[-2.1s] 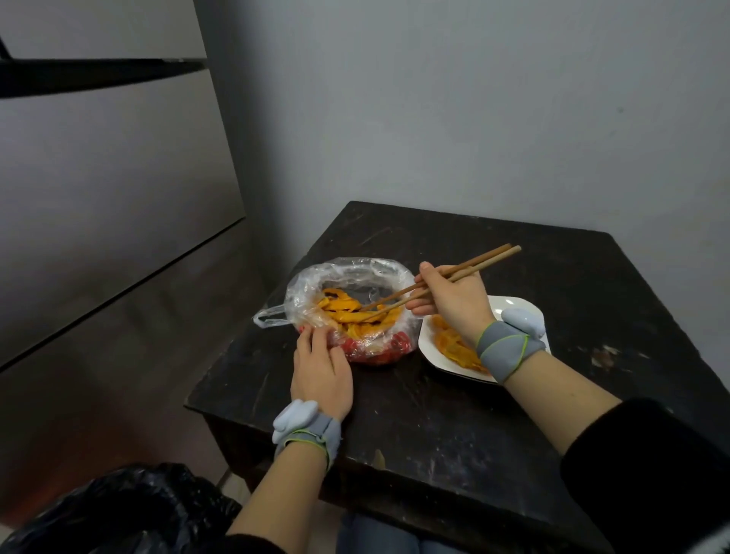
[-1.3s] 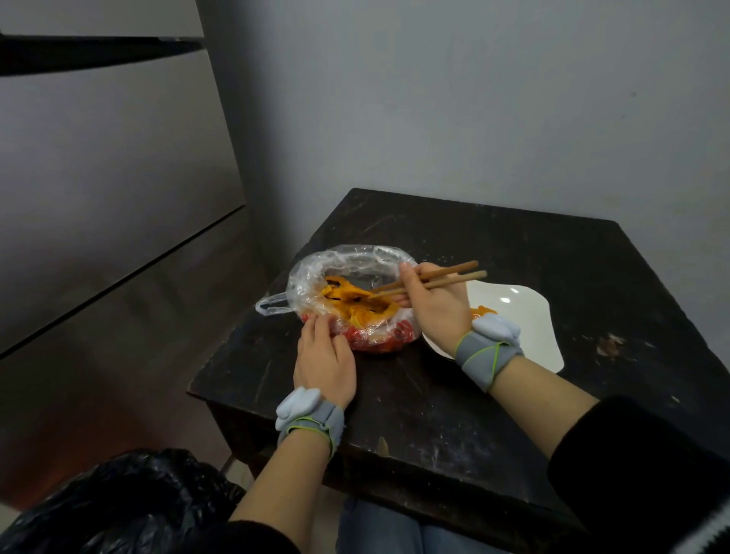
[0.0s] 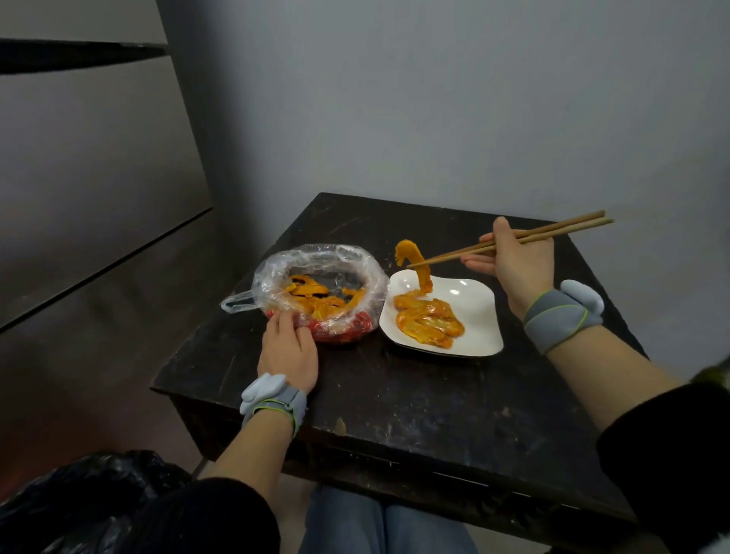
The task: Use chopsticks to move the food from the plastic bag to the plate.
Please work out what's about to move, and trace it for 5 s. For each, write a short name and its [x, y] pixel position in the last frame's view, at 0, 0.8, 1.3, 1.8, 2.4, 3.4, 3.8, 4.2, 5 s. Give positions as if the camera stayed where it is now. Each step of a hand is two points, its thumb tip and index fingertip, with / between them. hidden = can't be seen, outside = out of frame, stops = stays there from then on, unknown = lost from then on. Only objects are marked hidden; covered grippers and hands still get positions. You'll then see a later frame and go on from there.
pair of wooden chopsticks: [508, 241] [484, 267] [473, 234] [388, 262] [346, 285] [347, 267] [397, 250] [395, 260] [388, 259]
hooked strip of orange food: [417, 263] [441, 297] stops
bent piece of orange food: hidden hidden hidden hidden [300, 283] [299, 278] [313, 275] stops
right hand: [498, 219]/[488, 236] [465, 245]/[461, 269] [456, 213]/[452, 241] [360, 246]/[361, 262] [329, 270]/[328, 284] [332, 248]/[334, 271] [383, 235]/[376, 252] [381, 246]/[382, 256] [373, 245]/[372, 256]

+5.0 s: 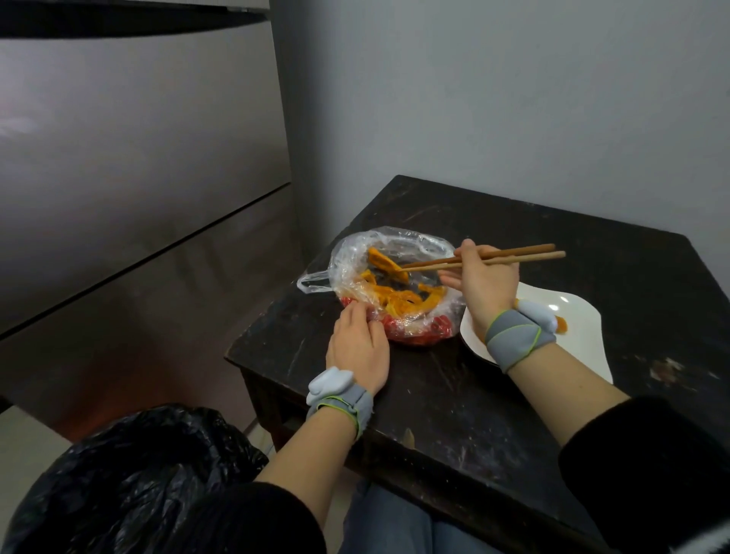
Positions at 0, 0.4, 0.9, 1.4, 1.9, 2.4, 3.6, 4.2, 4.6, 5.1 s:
pair of wooden chopsticks: [479, 259] [476, 250] [446, 262] [487, 257] [521, 250] [607, 244] [663, 270] [538, 254] [492, 264] [479, 280]
bent piece of orange food: [387, 264] [384, 273] [388, 269] [402, 266] [413, 272] [457, 262] [519, 335] stops
right hand: [465, 242]/[460, 253] [449, 235]/[441, 249] [434, 236]/[424, 264] [489, 240]/[474, 255] [523, 233]/[501, 246] [603, 226]/[580, 239] [635, 254]/[624, 268] [522, 229]/[508, 247] [476, 244]/[469, 268] [466, 250]/[466, 278]

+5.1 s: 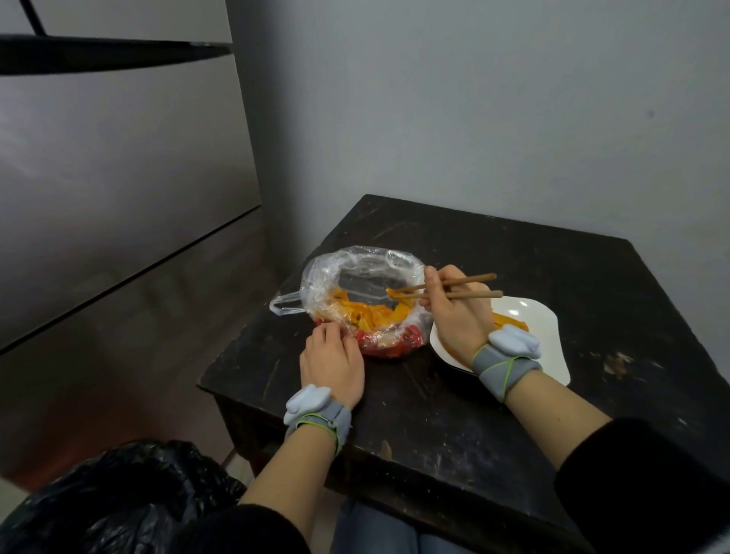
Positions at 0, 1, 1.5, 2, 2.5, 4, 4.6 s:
pair of wooden chopsticks: [443, 291] [441, 282] [426, 283] [401, 282] [444, 276] [598, 306] [594, 262]
thick piece of orange food: [399, 300] [366, 300] [354, 297] [357, 283] [360, 275] [487, 315] [488, 314]
right hand: [428, 264]/[432, 290] [427, 260]/[417, 279] [410, 267]/[405, 276] [384, 262]/[383, 280] [442, 256]/[424, 273] [594, 285]/[575, 298] [585, 238]/[563, 256]

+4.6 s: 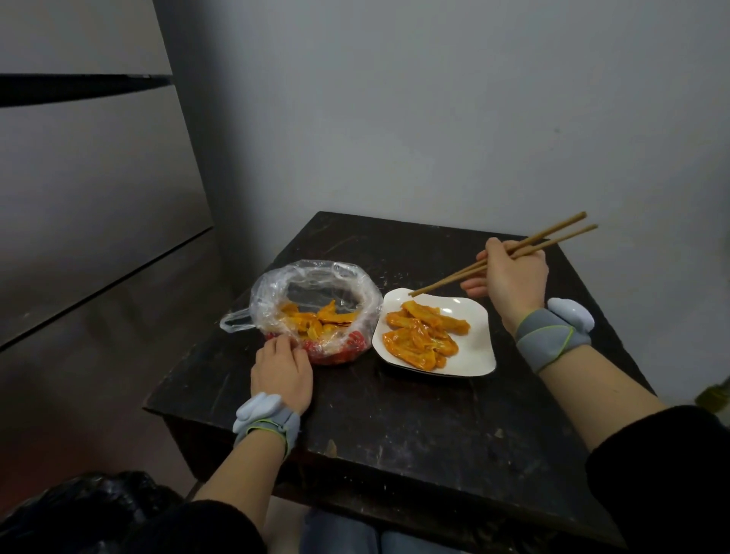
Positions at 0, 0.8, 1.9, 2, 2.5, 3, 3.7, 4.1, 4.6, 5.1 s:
pair of wooden chopsticks: [502, 259] [399, 290] [390, 290] [390, 288] [416, 288] [430, 283] [505, 284] [540, 295] [555, 294] [530, 277]
broad piece of orange food: [335, 314] [335, 314] [339, 300] [338, 298] [342, 290] [347, 282] [414, 287] [445, 306] [455, 335] [461, 339]
right hand: [492, 239]/[479, 256] [381, 276]/[371, 292] [375, 264]/[379, 293] [384, 258]/[380, 287] [423, 271]/[404, 284] [435, 262]/[417, 275] [509, 263]/[492, 277] [546, 279]/[527, 292] [550, 283]/[536, 295] [521, 258]/[519, 274]

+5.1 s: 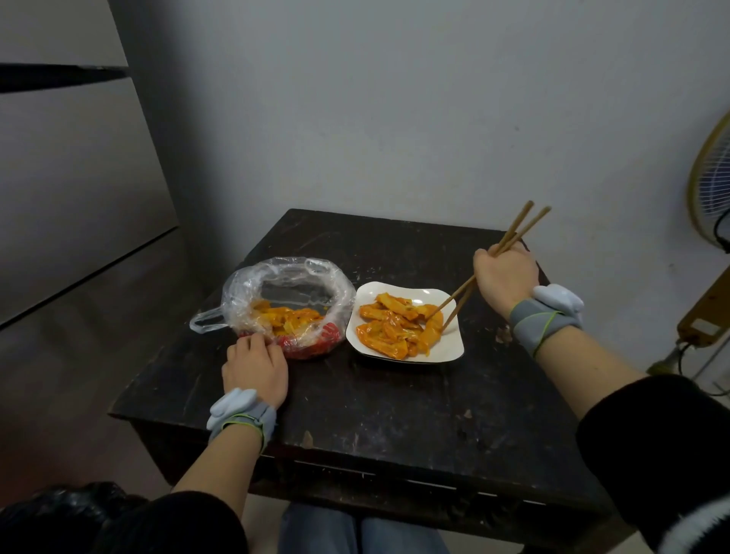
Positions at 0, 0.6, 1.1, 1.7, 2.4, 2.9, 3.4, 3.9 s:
pair of wooden chopsticks: [490, 265] [406, 254] [343, 289] [315, 305] [324, 301] [287, 313] [309, 285] [365, 271]
V-shaped strip of orange food: hidden hidden hidden [259, 307] [272, 305] [262, 306] [276, 296] [300, 287]
left hand: [268, 343]/[262, 344] [265, 343]/[259, 343] [244, 332]/[236, 328] [236, 322]/[243, 323] [231, 323]/[237, 325] [230, 318]/[237, 324] [230, 319]/[237, 327] [224, 313]/[237, 326]
right hand: [482, 248]/[481, 263] [388, 233]/[378, 258] [322, 274]/[318, 290] [287, 291]/[290, 306] [299, 281]/[304, 309] [264, 295]/[278, 317] [297, 259]/[305, 286] [359, 250]/[351, 269]

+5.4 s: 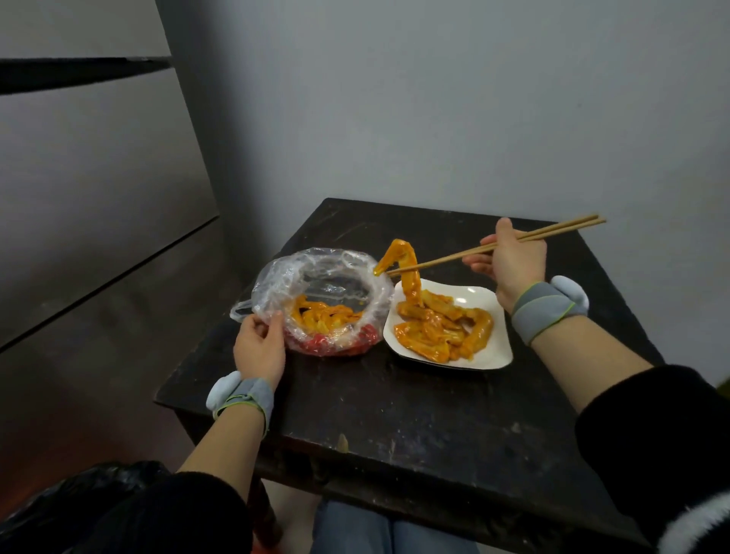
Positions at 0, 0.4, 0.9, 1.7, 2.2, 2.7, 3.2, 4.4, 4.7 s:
pair of wooden chopsticks: [496, 246] [552, 241] [527, 259] [527, 247] [459, 241] [392, 276] [374, 289] [389, 282] [377, 276]
V-shaped strip of orange food: [405, 263] [457, 272] [474, 304] [462, 304] stops
slim piece of orange food: hidden hidden hidden hidden hidden [336, 311] [336, 311] [336, 293] [333, 295]
left hand: [277, 308]/[277, 319] [286, 316]/[278, 318] [288, 318]/[282, 320] [285, 318]/[285, 324] [299, 321]/[281, 317] [300, 329]/[281, 317] stops
right hand: [505, 218]/[486, 237] [555, 213]/[532, 240] [512, 231]/[507, 260] [510, 221]/[500, 245] [444, 211]/[434, 239] [374, 251]/[377, 282] [356, 257]/[366, 294] [371, 251]/[380, 283] [360, 246]/[375, 278]

